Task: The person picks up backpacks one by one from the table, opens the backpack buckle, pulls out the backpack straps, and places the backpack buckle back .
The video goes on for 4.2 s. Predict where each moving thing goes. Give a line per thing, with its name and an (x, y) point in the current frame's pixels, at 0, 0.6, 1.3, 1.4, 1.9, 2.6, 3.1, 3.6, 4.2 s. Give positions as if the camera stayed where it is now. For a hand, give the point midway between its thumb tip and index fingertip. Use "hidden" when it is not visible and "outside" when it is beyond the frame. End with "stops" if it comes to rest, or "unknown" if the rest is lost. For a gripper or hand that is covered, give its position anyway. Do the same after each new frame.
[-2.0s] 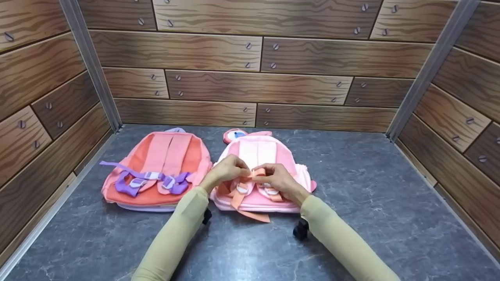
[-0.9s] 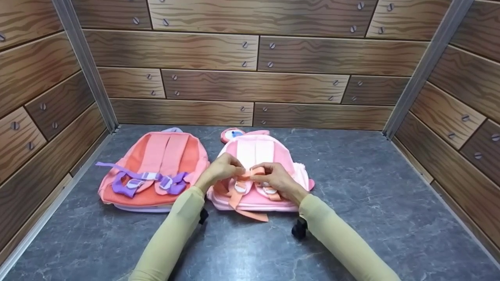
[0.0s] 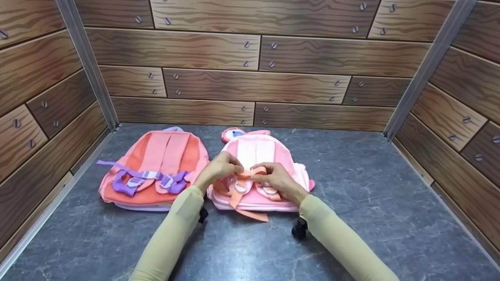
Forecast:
left hand: (251, 173) (254, 173) (253, 174) (254, 173) (257, 177) (262, 178) stops
right hand: (258, 177) (258, 177) (258, 176) (259, 176) (262, 173) (266, 172) (265, 174) (266, 174) (276, 164)

